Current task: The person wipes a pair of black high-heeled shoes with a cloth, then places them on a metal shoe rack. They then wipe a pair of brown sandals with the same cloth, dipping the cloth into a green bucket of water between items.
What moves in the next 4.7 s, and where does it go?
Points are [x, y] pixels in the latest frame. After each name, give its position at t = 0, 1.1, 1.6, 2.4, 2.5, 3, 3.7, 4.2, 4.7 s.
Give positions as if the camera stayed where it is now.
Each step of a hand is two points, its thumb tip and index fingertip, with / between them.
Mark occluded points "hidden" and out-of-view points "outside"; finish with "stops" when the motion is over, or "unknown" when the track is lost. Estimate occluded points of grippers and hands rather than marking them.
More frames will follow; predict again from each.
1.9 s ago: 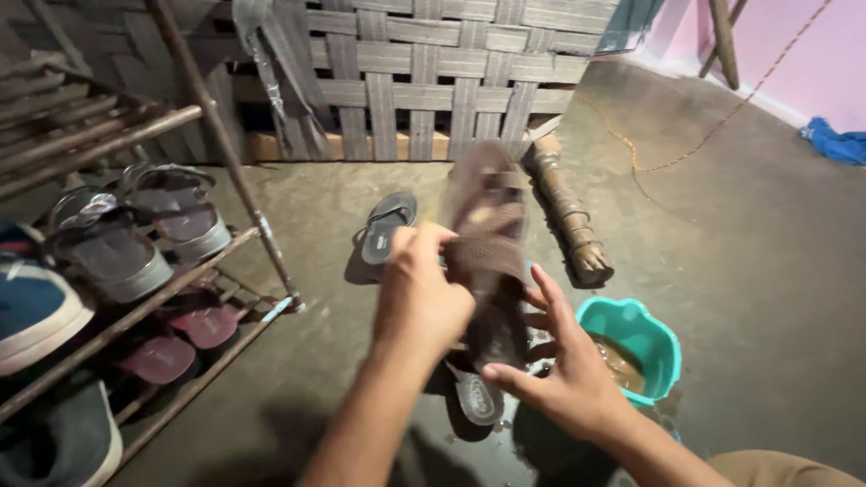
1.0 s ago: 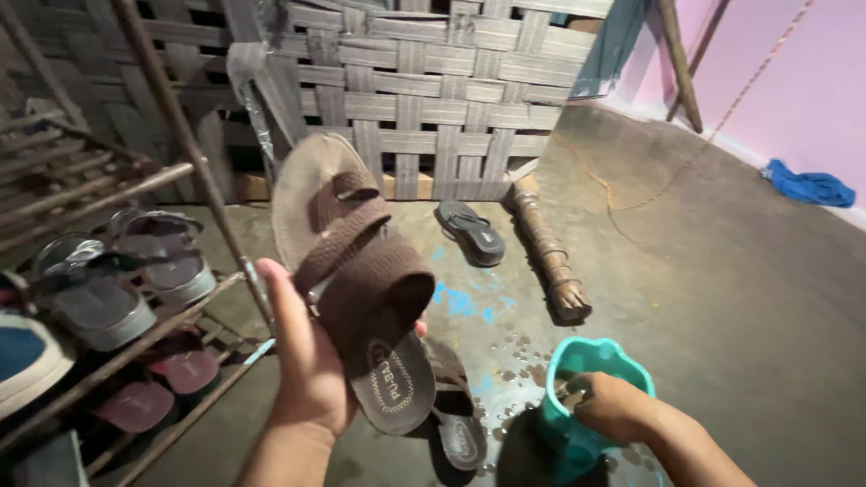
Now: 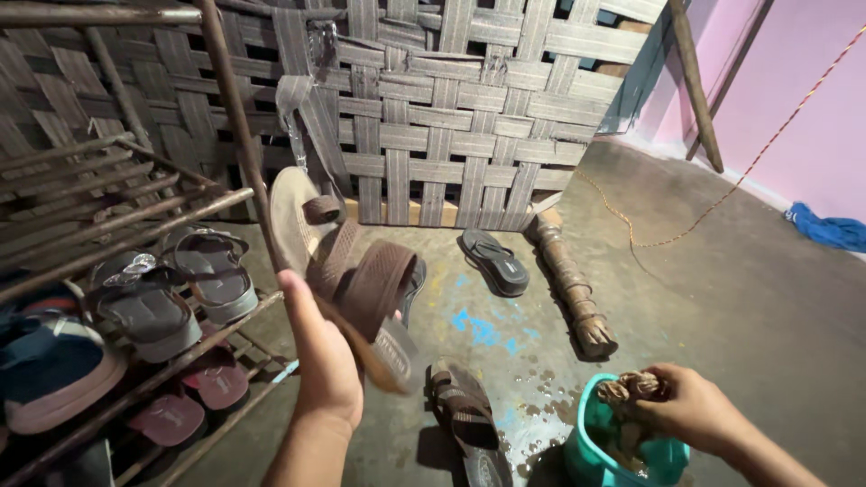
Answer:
brown wedge sandal: [345, 281] [349, 281] [342, 284] [331, 279] [326, 273] [331, 275] [337, 280] stops
beige cloth: [631, 403] [622, 423] [611, 436] [627, 440] [627, 437] [622, 432] [617, 424] [608, 426] [616, 434]
left hand: [280, 270]/[349, 246] [287, 267]/[343, 244] [280, 271]/[337, 250] [268, 267]/[311, 239] [264, 269]/[306, 237] [269, 267]/[305, 237] [276, 266]/[322, 234] [272, 269]/[302, 239] [273, 270]/[304, 243]
right hand: [626, 404]/[629, 390] [620, 428]/[634, 413] [616, 452]/[607, 435] [619, 432]/[637, 407] [619, 439]/[635, 411] [603, 440]/[603, 437] [623, 400]/[622, 406] [598, 448]/[597, 436] [614, 439]/[613, 438]

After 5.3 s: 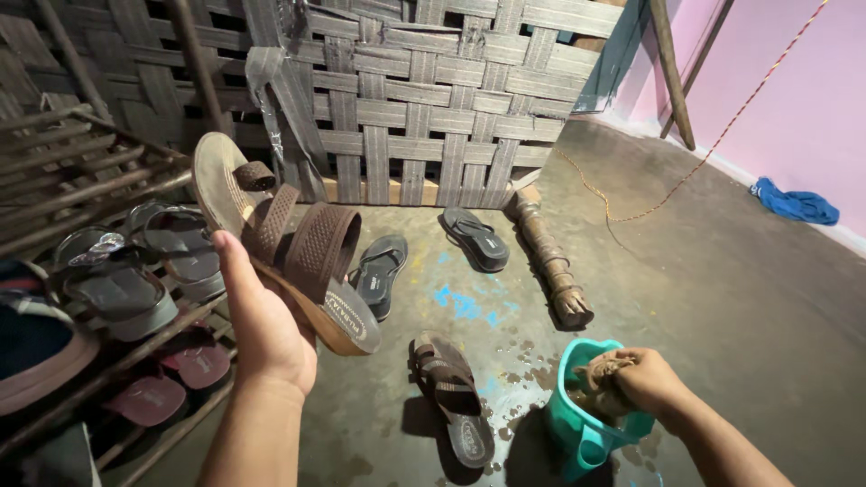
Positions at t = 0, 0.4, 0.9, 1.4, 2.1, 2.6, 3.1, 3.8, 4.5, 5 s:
brown wedge sandal: [288, 248] [281, 245] [279, 246] [283, 248] [291, 249] [317, 270] [315, 268] [313, 266] stops
beige cloth: [604, 380] [603, 379] [605, 372] [601, 367] [620, 366] [622, 380] [612, 378] [601, 386] [613, 350] [608, 352]
left hand: [213, 239]/[248, 214] [203, 238]/[240, 214] [201, 239]/[240, 219] [208, 241]/[239, 217] [214, 248]/[278, 209] [269, 253]/[300, 247] [265, 253]/[304, 245] [258, 253]/[300, 238] stops
right hand: [612, 372]/[595, 371] [607, 379]/[593, 367] [597, 377]/[596, 361] [595, 372]/[602, 380] [600, 357]/[601, 357] [601, 358]/[615, 362] [590, 353]/[600, 357] [592, 358]/[597, 365] [623, 332]/[615, 338] [596, 344]/[601, 316]

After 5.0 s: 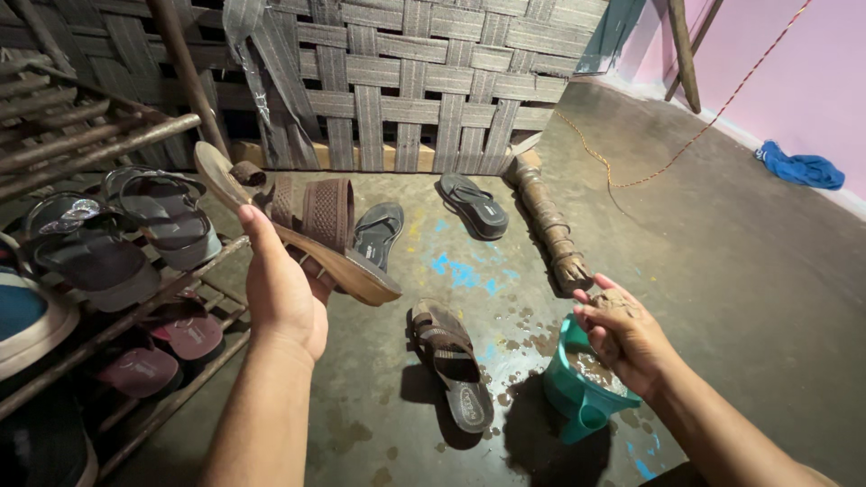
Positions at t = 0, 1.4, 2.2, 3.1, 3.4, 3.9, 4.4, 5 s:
brown wedge sandal: [300, 227] [293, 226] [294, 228] [302, 228] [326, 226] [341, 216] [403, 233] [399, 227]
beige cloth: [609, 317] [625, 313] [625, 331] [620, 340] [555, 283] [372, 337] [438, 275] [437, 309]
left hand: [238, 211]/[291, 200] [228, 211]/[278, 200] [231, 213]/[284, 200] [238, 215]/[286, 206] [258, 214]/[306, 206] [257, 201]/[350, 178] [322, 214]/[377, 202] [323, 218]/[371, 195]
right hand: [598, 309]/[602, 281] [634, 294]/[621, 292] [619, 285]/[624, 308] [617, 306]/[613, 311] [559, 294]/[571, 250] [371, 360]/[362, 281] [431, 315]/[447, 253] [438, 352]/[452, 300]

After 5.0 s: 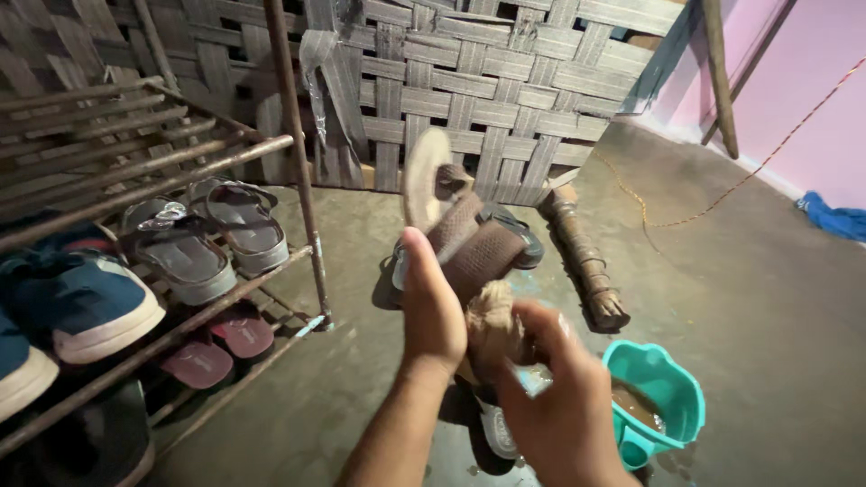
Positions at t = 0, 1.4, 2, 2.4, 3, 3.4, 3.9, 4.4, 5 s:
brown wedge sandal: [463, 246] [496, 218] [515, 229] [505, 232] [552, 248] [525, 248] [516, 241] [510, 228] [515, 222]
beige cloth: [495, 325] [504, 284] [537, 271] [529, 249] [550, 271] [534, 290] [537, 275] [624, 142] [569, 121]
left hand: [402, 233]/[435, 216] [438, 209]/[493, 226] [465, 224]/[512, 233] [456, 219]/[499, 224] [489, 228]/[526, 266] [475, 226]/[515, 223] [462, 212]/[505, 207] [440, 195]/[492, 225] [462, 190]/[494, 206]
right hand: [494, 366]/[511, 318] [523, 326]/[514, 270] [527, 291]/[521, 247] [544, 267]/[536, 220] [573, 290]/[563, 253] [541, 321]/[519, 288] [531, 276]/[513, 249] [647, 161]/[632, 158] [574, 154]/[572, 95]

